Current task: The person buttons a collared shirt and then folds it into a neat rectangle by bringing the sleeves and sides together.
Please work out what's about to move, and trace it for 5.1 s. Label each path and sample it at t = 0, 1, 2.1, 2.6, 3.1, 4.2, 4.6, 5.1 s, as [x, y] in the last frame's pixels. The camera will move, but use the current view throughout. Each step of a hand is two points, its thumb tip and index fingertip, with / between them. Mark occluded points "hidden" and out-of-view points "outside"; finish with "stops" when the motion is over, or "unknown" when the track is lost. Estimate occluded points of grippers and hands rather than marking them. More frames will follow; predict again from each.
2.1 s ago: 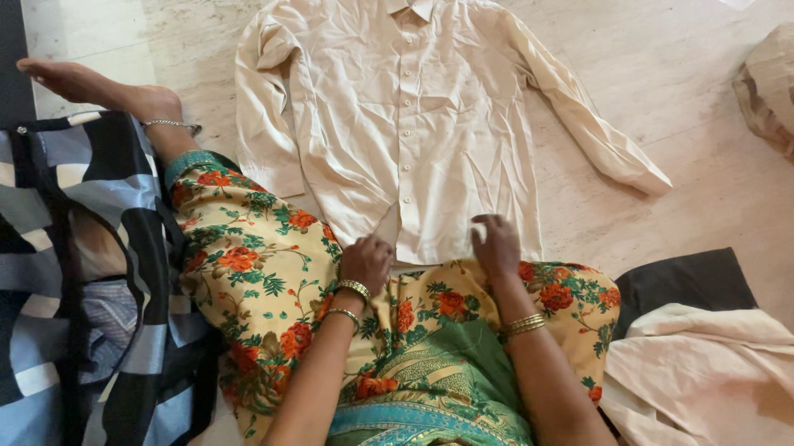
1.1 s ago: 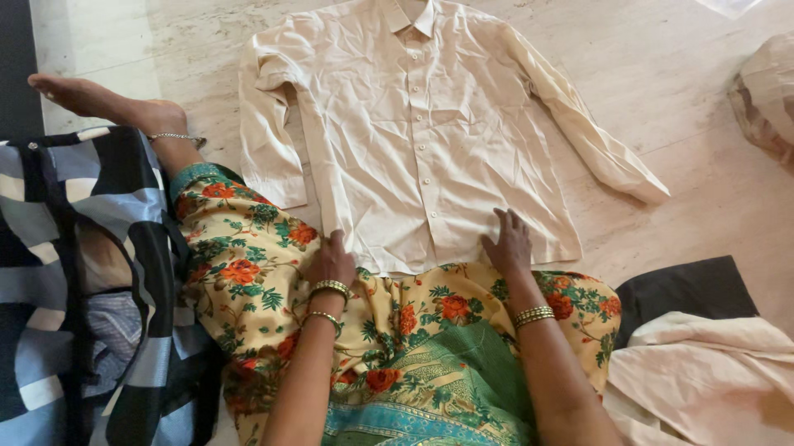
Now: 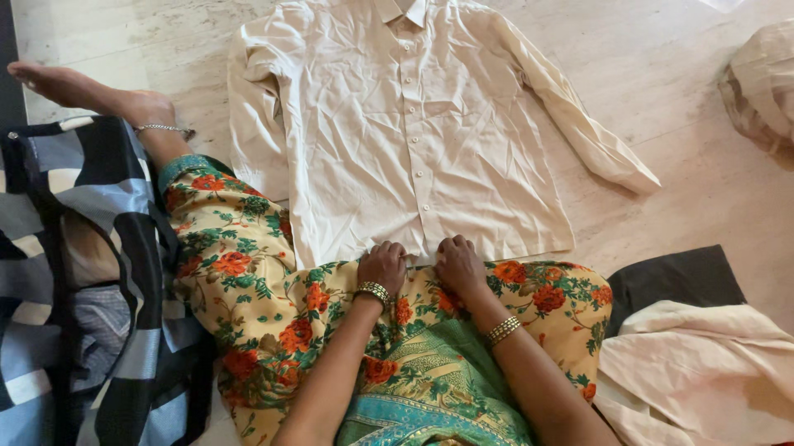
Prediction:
cream collared button-up shirt: [416, 134] [414, 133] [413, 137] [410, 137] [433, 140] [380, 313] [401, 325] [411, 134]
left hand: [405, 257]/[400, 253] [412, 255]/[411, 250] [400, 250]/[400, 248] [348, 244]/[332, 233] [368, 243]/[372, 237] [79, 209]/[91, 187] [310, 77]/[286, 65] [342, 140]/[321, 120]
right hand: [431, 265]/[442, 249] [442, 266]/[445, 250] [437, 259]/[436, 251] [400, 277]/[413, 237] [425, 266]/[423, 258] [704, 276]/[699, 260] [732, 128]/[737, 109] [483, 180]/[500, 149]

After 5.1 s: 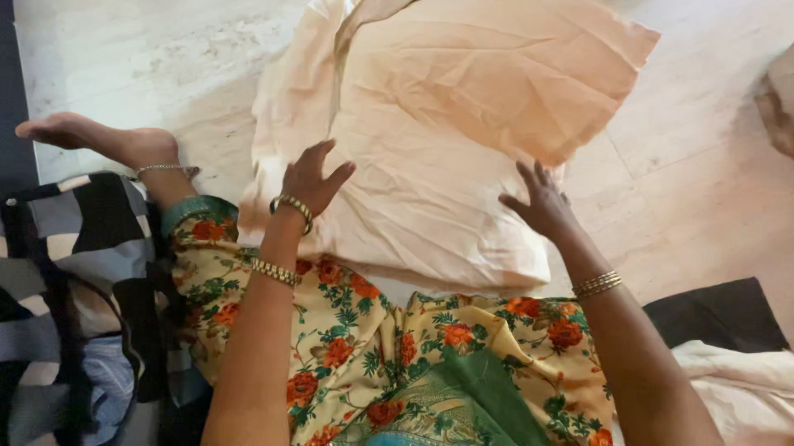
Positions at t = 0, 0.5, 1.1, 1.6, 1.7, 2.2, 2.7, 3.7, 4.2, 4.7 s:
cream collared button-up shirt: [428, 149] [413, 143] [407, 142] [428, 200] [427, 202] [435, 193] [439, 188] [439, 188] [450, 195] [434, 176]
crumpled off-white garment: [738, 390] [738, 390] [738, 390] [738, 390] [738, 390] [738, 390] [738, 390] outside [720, 423] [720, 423]
black cloth: [713, 315] [713, 315] [713, 315] [713, 315] [713, 315] [713, 315] [713, 315] [702, 364] [697, 356] [697, 356]
left hand: [348, 170]/[327, 145] [285, 238]/[254, 233] [237, 186]/[236, 189] [338, 352]/[307, 326] [353, 321]/[328, 292] [378, 260]/[354, 221] [382, 260]/[357, 222] [381, 259]/[353, 223] [370, 246]/[356, 223] [384, 191]/[363, 159]
right hand: [509, 201]/[529, 164] [515, 249]/[548, 254] [583, 214]/[596, 205] [559, 267]/[588, 239] [515, 263]/[534, 233] [483, 269]/[500, 233] outside [673, 359]/[705, 369] [448, 224]/[466, 191] [464, 171]/[487, 142]

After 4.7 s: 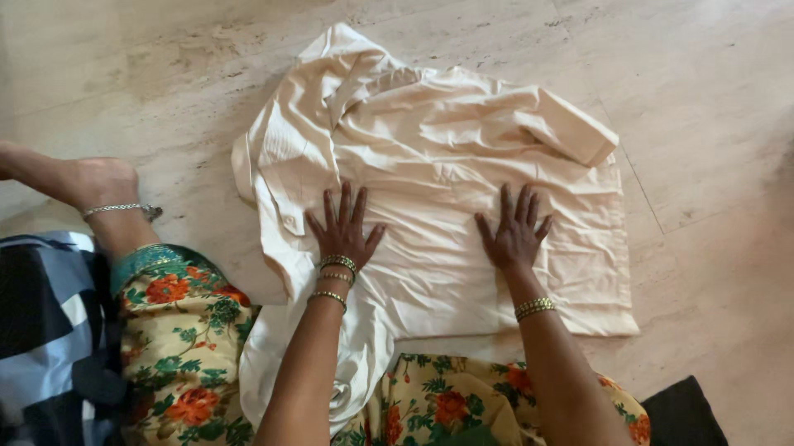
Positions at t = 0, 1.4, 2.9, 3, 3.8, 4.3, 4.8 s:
cream collared button-up shirt: [440, 208] [438, 232] [440, 224] [439, 212] [444, 206] [445, 207] [429, 191]
left hand: [383, 226]/[362, 188] [376, 269]/[359, 232] [379, 251]/[356, 214] [382, 237]/[358, 201] [388, 239]/[367, 204] [347, 187]/[326, 154] [350, 156]/[317, 129]
right hand: [478, 215]/[507, 184] [625, 138]/[637, 134] [461, 219]/[486, 187] [461, 205]/[486, 172] [469, 214]/[500, 186] [469, 223]/[498, 192] [467, 193]/[494, 161]

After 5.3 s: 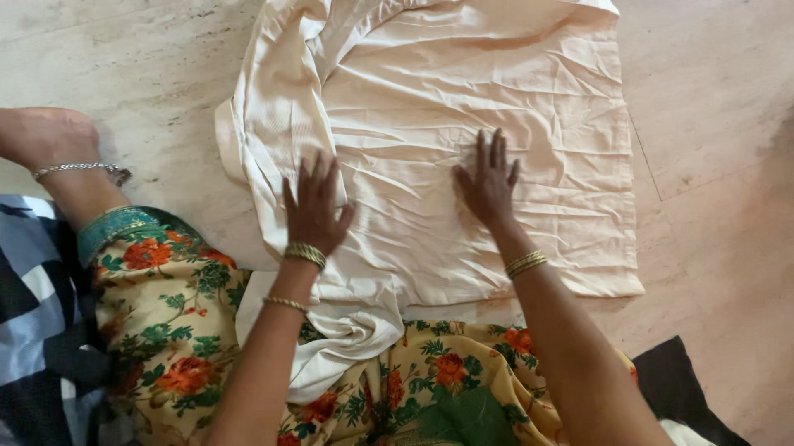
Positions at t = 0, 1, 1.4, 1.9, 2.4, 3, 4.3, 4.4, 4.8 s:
cream collared button-up shirt: [434, 149] [455, 155] [453, 163] [451, 162] [440, 172] [438, 167] [447, 171] [453, 171] [457, 172]
left hand: [356, 201]/[334, 157] [389, 284]/[373, 240] [385, 288]/[371, 246] stops
right hand: [449, 170]/[477, 133] [437, 238]/[456, 195] [510, 200]/[542, 170] [347, 230]/[345, 214] [338, 197]/[344, 151] [555, 212]/[596, 195] [452, 134]/[469, 106] [486, 115]/[504, 90] [415, 196]/[430, 153]

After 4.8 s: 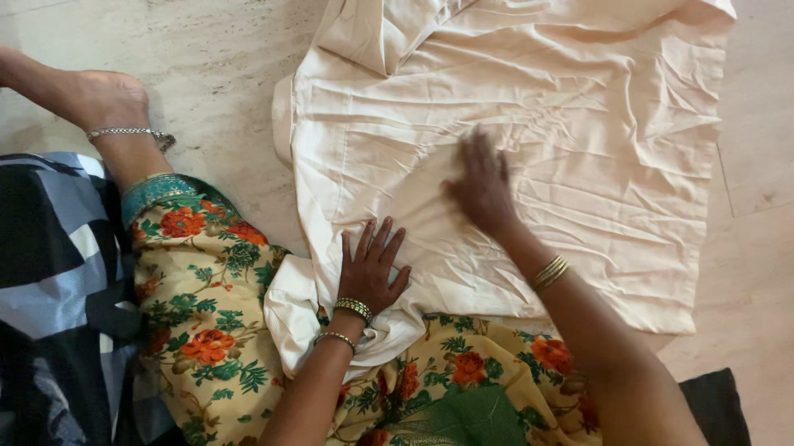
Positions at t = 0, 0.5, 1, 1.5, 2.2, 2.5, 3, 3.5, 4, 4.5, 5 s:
cream collared button-up shirt: [496, 161] [493, 157] [496, 160] [522, 168] [562, 215] [546, 201] [559, 209] [539, 147] [512, 136] [502, 163] [498, 157]
left hand: [406, 269]/[400, 230] [407, 272]/[401, 234] [409, 271]/[405, 233] [368, 311]/[347, 264] outside/[288, 394] outside/[280, 435] [253, 360]/[257, 335] [366, 50]/[350, 37] [342, 216]/[321, 191] [298, 227]/[285, 223] [361, 173]/[338, 170]
right hand: [450, 183]/[470, 140] [636, 184]/[686, 169] [573, 270]/[614, 236] [661, 326]/[670, 345] [730, 342]/[741, 327] [706, 357]/[699, 346] [732, 348]/[723, 333] [732, 220]/[750, 208] [683, 264]/[712, 263] [690, 291]/[719, 279] [676, 216]/[689, 211]

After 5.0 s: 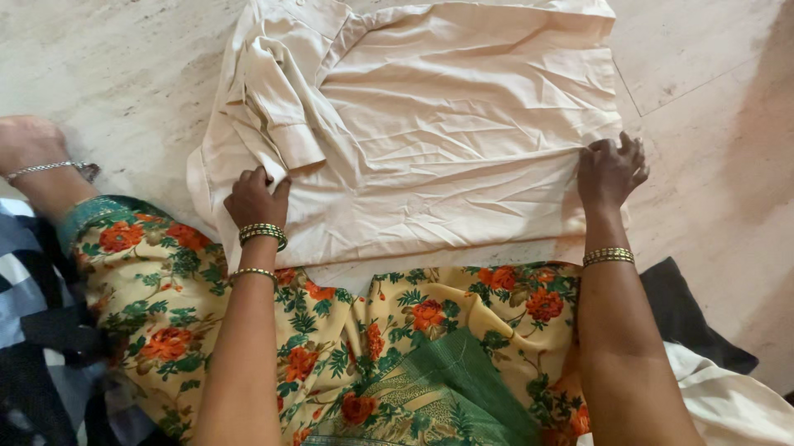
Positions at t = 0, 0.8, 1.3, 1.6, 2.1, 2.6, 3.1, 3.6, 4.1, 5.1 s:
cream collared button-up shirt: [409, 136] [405, 140] [389, 142] [381, 138] [353, 167] [395, 154] [421, 143] [415, 149] [413, 153] [405, 144]
left hand: [290, 179]/[269, 181] [354, 225]/[333, 186] [353, 225]/[331, 187] [353, 223]/[330, 188] [354, 224]/[332, 189] [350, 231]/[343, 221] [287, 251]/[283, 241] [245, 261]/[235, 254] [295, 270]/[295, 262] [395, 223]/[378, 181]
right hand: [584, 151]/[595, 144] [390, 210]/[413, 164] [481, 143]/[520, 118] [306, 173]/[316, 131] [586, 25]/outside [669, 186]/[665, 174] [616, 193]/[615, 190] [605, 195]/[626, 181] [585, 191]/[617, 173] [418, 224]/[433, 173]

